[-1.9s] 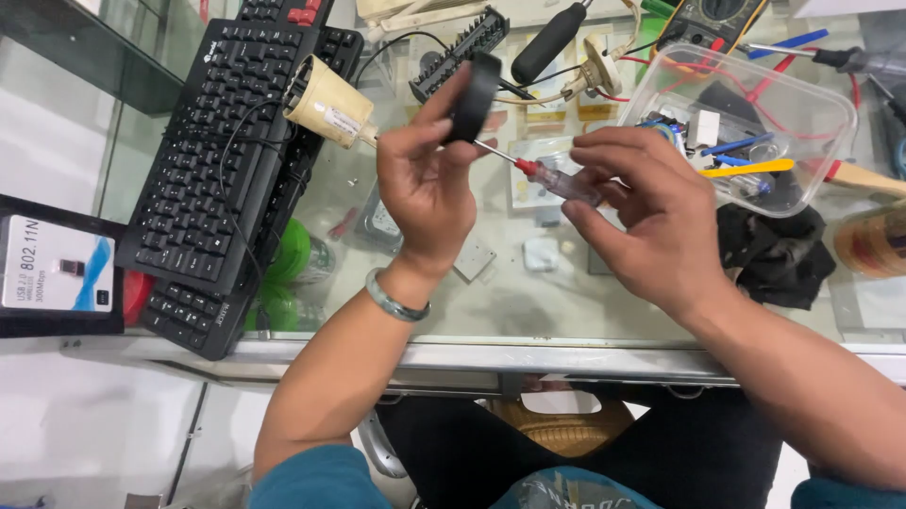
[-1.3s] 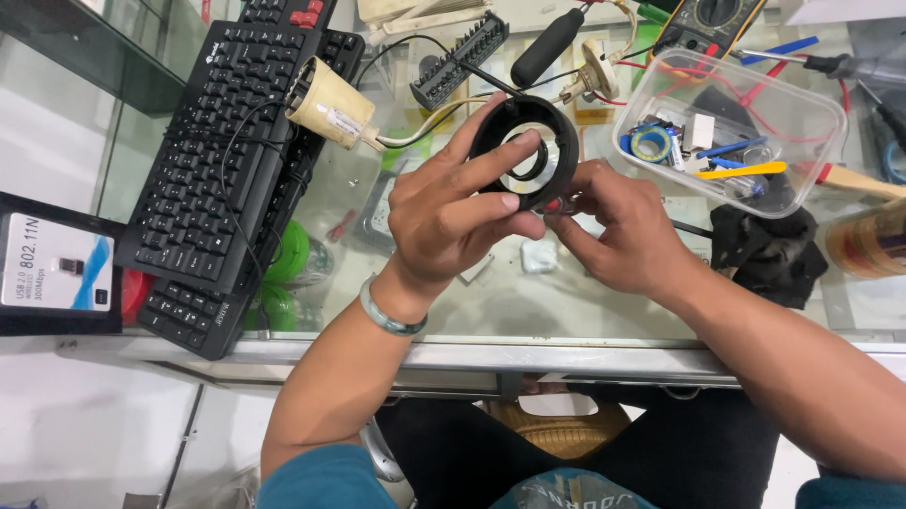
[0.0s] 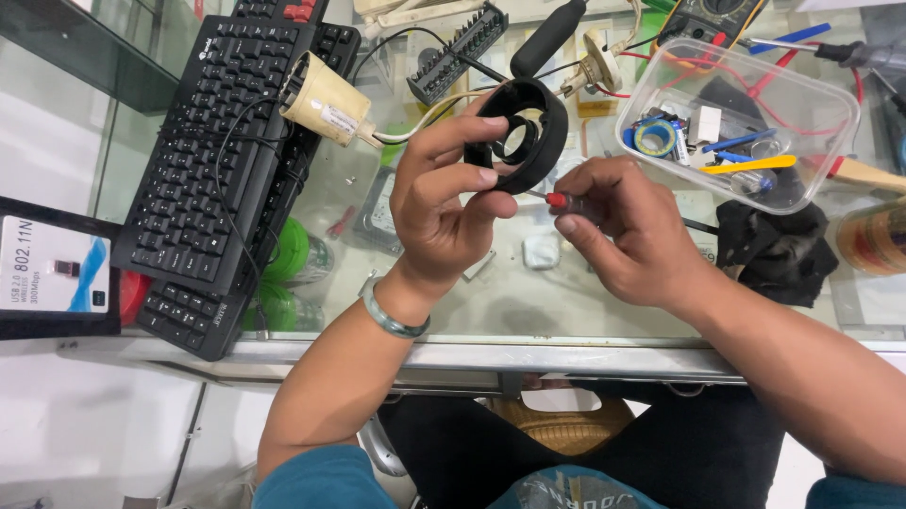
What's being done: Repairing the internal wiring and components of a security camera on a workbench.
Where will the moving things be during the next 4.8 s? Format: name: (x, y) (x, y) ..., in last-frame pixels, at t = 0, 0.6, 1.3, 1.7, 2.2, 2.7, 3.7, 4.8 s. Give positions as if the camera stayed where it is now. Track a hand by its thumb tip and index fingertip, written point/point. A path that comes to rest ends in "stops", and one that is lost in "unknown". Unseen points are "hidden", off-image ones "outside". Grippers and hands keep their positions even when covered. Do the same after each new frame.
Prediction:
black round camera front cover: (520, 136) (528, 150) (523, 124) (530, 126) (523, 114) (510, 111) (512, 104) (535, 113)
clear-handled screwdriver with red collar: (561, 201) (565, 208) (571, 207) (575, 205) (574, 194) (608, 188) (648, 114) (608, 167)
left hand: (499, 207)/(489, 171) (515, 227)/(505, 192) (503, 182)/(490, 156) (503, 180)/(497, 157) (484, 145)/(484, 131) (455, 121)/(472, 108) (467, 118)/(478, 120) (533, 141)/(519, 142)
right hand: (562, 220)/(572, 195) (564, 222)/(581, 202) (550, 234)/(597, 205) (577, 214)/(583, 203) (598, 210)/(594, 198) (618, 215)/(642, 209) (683, 142)/(659, 135) (595, 222)/(562, 215)

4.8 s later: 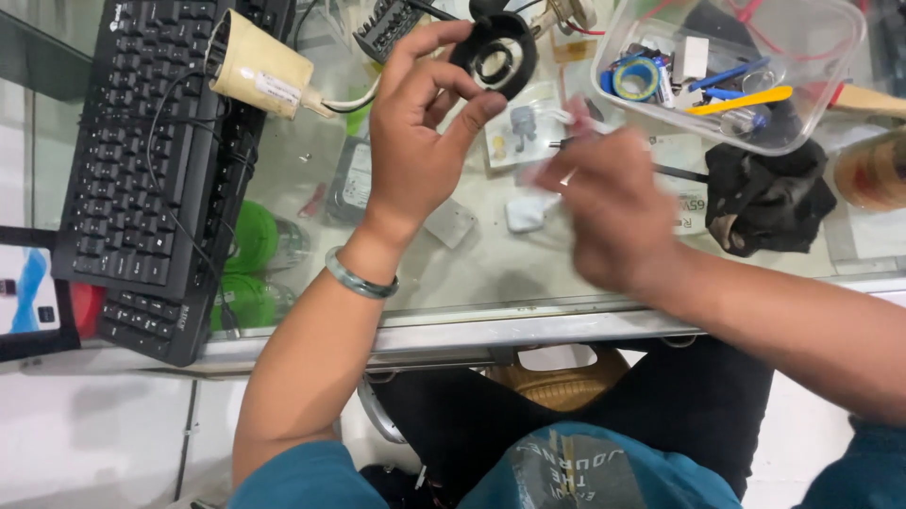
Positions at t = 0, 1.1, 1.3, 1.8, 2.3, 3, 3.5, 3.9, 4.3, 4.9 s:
black round camera front cover: (494, 58) (543, 103) (542, 102) (536, 105) (534, 110) (527, 112) (544, 106) (533, 104) (535, 106) (533, 120)
clear-handled screwdriver with red collar: (580, 116) hidden hidden hidden hidden (609, 67) (597, 61) (593, 81) (590, 101) (585, 125)
left hand: (495, 93)/(480, 95) (538, 157)/(522, 153) (541, 157)/(521, 151) (526, 125)/(509, 128) (539, 149)/(527, 101) (482, 99)/(522, 80) (526, 135)/(535, 106) (546, 152)/(538, 129) (540, 144)/(527, 137) (512, 111)/(508, 85)
right hand: (569, 181)/(533, 176) (597, 126)/(573, 159) (594, 122)/(559, 130) (583, 111)/(573, 128) (576, 104)/(582, 143) (572, 115)/(581, 92) (579, 118)/(583, 84) (569, 142)/(561, 63) (569, 138)/(559, 74) (564, 139)/(555, 72)

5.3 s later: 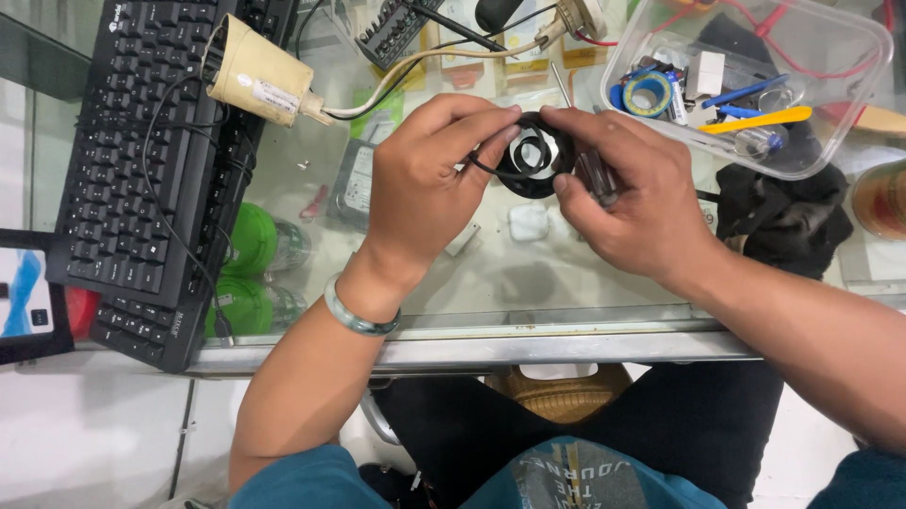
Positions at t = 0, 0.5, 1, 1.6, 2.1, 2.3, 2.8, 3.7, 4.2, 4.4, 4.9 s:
black round camera front cover: (534, 154) (536, 159) (536, 158) (546, 173) (547, 183) (551, 177) (559, 185) (587, 149) (594, 143) (595, 144) (586, 151)
clear-handled screwdriver with red collar: (589, 156) (591, 165) (593, 164) (588, 121) (585, 120) (598, 114) (613, 119) (648, 85) (662, 77) (665, 78) (662, 93)
thin black gasket ring: (507, 153) (508, 156) (505, 158) (497, 184) (496, 193) (499, 192) (504, 198) (512, 180) stops
left hand: (510, 130)/(517, 112) (508, 130)/(509, 124) (518, 134)/(522, 119) (512, 168)/(514, 155) (496, 172)/(506, 170) (480, 170)/(509, 164) (501, 178)/(515, 174) (500, 156)/(510, 125) (545, 174)/(539, 143) (550, 174)/(550, 147) (515, 170)/(543, 163)
right hand: (562, 177)/(548, 117) (561, 180)/(547, 119) (562, 179)/(549, 119) (571, 164)/(547, 130) (566, 169)/(542, 140) (568, 165)/(555, 133) (572, 163)/(567, 137) (608, 127)/(614, 101) (617, 119)/(625, 93) (614, 125)/(625, 94) (597, 134)/(617, 109)

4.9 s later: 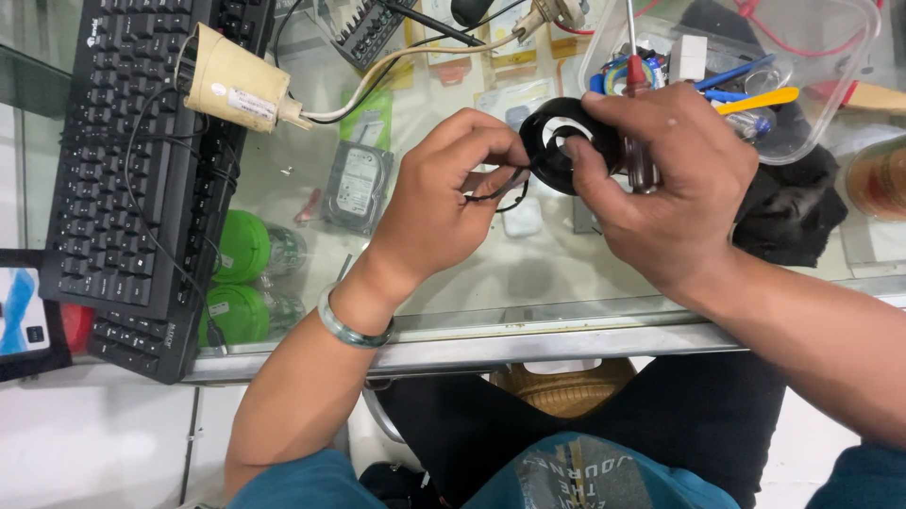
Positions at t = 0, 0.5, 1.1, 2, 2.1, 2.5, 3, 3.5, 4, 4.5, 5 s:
black round camera front cover: (569, 144) (565, 150) (559, 140) (522, 169) (522, 169) (522, 169) (522, 169) (522, 169) (522, 169) (522, 169) hidden
clear-handled screwdriver with red collar: (637, 82) (647, 88) (617, 72) (546, 71) (547, 78) (577, 129) stops
thin black gasket ring: (498, 182) (509, 200) (477, 163) (430, 111) (442, 122) (481, 157) (547, 129) (560, 129) (571, 100) (621, 144) (585, 194)
beige security camera body: (238, 81) (238, 81) (238, 81) (238, 81) (238, 81) (238, 81) (238, 81) (243, 72) (303, 38) (487, 129) (538, 177)
left hand: (497, 167)/(524, 160) (518, 172)/(520, 166) (480, 131)/(479, 115) (421, 90)/(426, 75) (444, 103)/(446, 87) (487, 145)/(505, 130) (275, 49)/(215, 71) (245, 47)/(170, 83) (395, 73)/(266, 26) (544, 189)/(454, 86) (578, 232)/(518, 117)
right hand: (578, 127)/(596, 101) (567, 151)/(590, 126) (566, 126)/(582, 97) (576, 127)/(525, 112) (564, 132)/(526, 113) (535, 148)/(515, 117) (566, 119)/(574, 116) (591, 116)/(598, 114) (624, 90)/(629, 90) (677, 111)/(682, 93) (638, 161)/(647, 141)

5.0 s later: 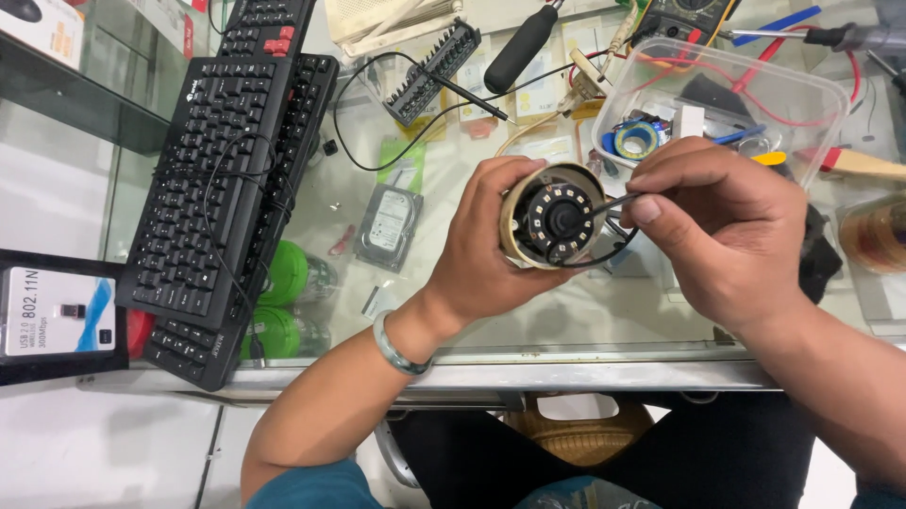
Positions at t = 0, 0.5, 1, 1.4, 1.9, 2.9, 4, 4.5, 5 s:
thin black gasket ring: (592, 232) (576, 227) (576, 229) (648, 179) (551, 186) (533, 206) (542, 202) stops
beige security camera body: (552, 216) (562, 227) (562, 227) (556, 215) (545, 207) (532, 200) (535, 201) stops
left hand: (586, 264)/(536, 167) (595, 278)/(555, 176) (596, 278)/(557, 180) (589, 265)/(544, 169) (580, 255)/(524, 161) (566, 245)/(501, 153) (575, 256)/(504, 154) (575, 255)/(510, 155) (575, 252)/(512, 156)
right hand: (636, 206)/(643, 190) (612, 190)/(617, 182) (616, 201)/(622, 196) (716, 167)/(719, 153) (595, 222)/(596, 219) (563, 253)/(570, 237) (591, 203)/(593, 195) (587, 208)/(594, 200) (579, 213)/(588, 203)

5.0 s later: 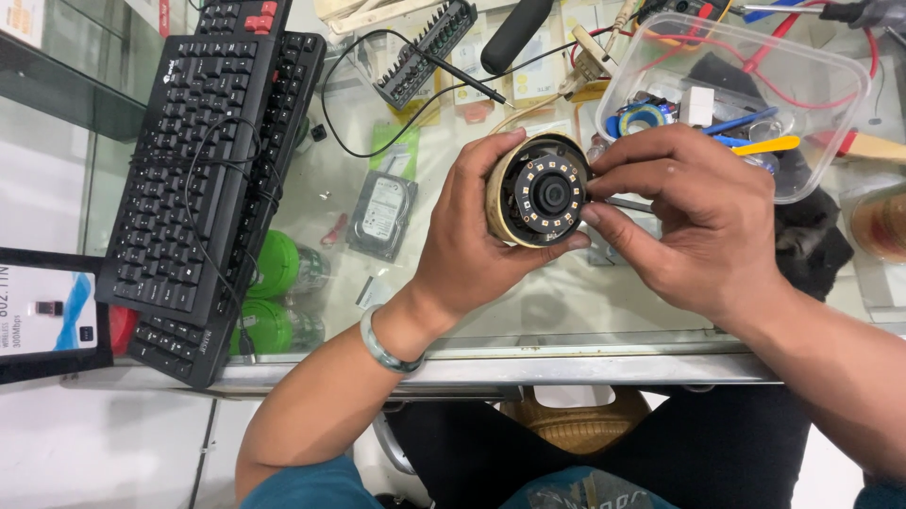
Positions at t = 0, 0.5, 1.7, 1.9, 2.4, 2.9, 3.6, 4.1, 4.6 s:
thin black gasket ring: (545, 191) (545, 196) (576, 194) (593, 223) (590, 232) (558, 214) (574, 216) (587, 218) (571, 228)
beige security camera body: (539, 191) (541, 194) (549, 203) (549, 202) (555, 199) (550, 211) stops
left hand: (579, 241)/(513, 139) (578, 250)/(515, 139) (585, 254)/(537, 153) (584, 256)/(537, 151) (587, 269)/(542, 144) (581, 287)/(522, 162) (587, 292)/(534, 186) stops
right hand: (585, 200)/(594, 189) (644, 168)/(639, 157) (611, 175)/(621, 185) (636, 180)/(648, 185) (620, 212)/(642, 199) (597, 191)/(604, 180) (608, 172)/(612, 170) (623, 173)/(630, 166) (601, 193)/(601, 180)

